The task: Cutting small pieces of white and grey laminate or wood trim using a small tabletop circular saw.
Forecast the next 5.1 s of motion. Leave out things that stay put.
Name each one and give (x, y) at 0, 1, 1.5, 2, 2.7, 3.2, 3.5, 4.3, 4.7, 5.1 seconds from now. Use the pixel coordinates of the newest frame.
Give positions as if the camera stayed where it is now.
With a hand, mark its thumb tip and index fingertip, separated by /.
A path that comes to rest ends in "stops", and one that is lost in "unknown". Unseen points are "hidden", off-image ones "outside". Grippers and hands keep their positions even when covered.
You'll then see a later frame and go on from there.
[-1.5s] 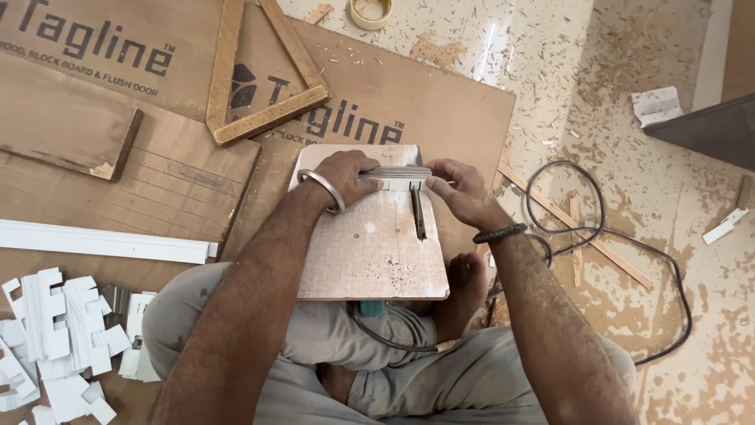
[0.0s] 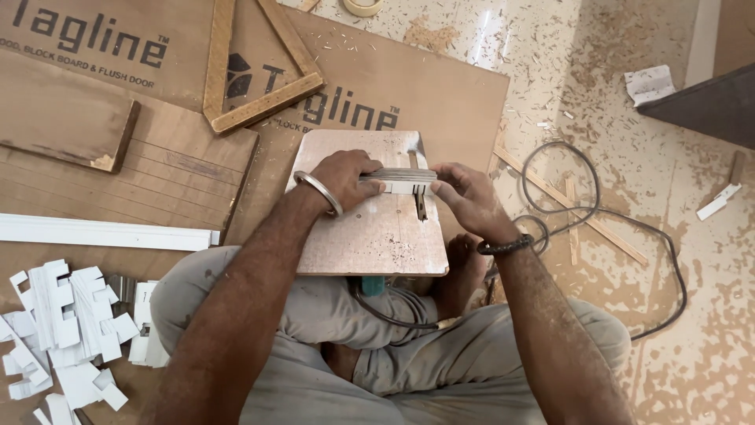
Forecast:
stack of white and grey laminate strips: (399, 181) (407, 157) (402, 160) (402, 156) (402, 163) (403, 166) (404, 168) (408, 192) (419, 163) (410, 148)
left hand: (381, 188)/(377, 173) (392, 165)/(387, 159) (388, 166)/(384, 155) (387, 164)/(382, 152) (386, 170)/(380, 160) (387, 172)/(381, 165) (386, 174)/(383, 167) (388, 202)/(381, 190) (397, 181)/(387, 173) (393, 154)/(387, 148)
right hand: (433, 185)/(430, 173) (439, 160)/(437, 154) (436, 162)/(433, 156) (435, 160)/(431, 154) (435, 167)/(432, 162) (437, 170)/(433, 165) (437, 173)/(433, 167) (442, 199)/(440, 191) (454, 168)/(456, 160) (441, 150)/(437, 147)

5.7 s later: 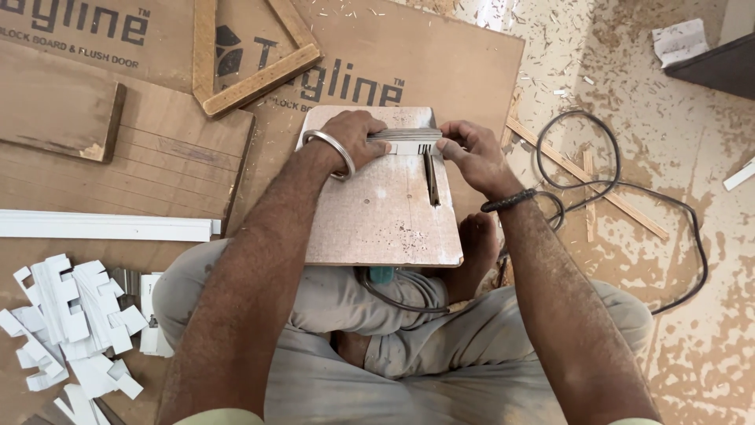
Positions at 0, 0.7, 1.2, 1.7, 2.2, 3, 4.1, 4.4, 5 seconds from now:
left hand: (390, 151)/(383, 140) (390, 155)/(382, 138) (390, 158)/(383, 144) (389, 161)/(382, 155) (391, 161)/(381, 158) (391, 160)/(388, 154) (390, 159)/(381, 152) (390, 153)/(384, 144) (392, 153)/(387, 149)
right hand: (439, 143)/(435, 138) (439, 147)/(435, 144) (440, 151)/(436, 147) (441, 159)/(439, 150) (442, 155)/(437, 149) (441, 154)/(437, 150) (442, 157)/(440, 153) (441, 149)/(440, 142) (439, 146)/(437, 146)

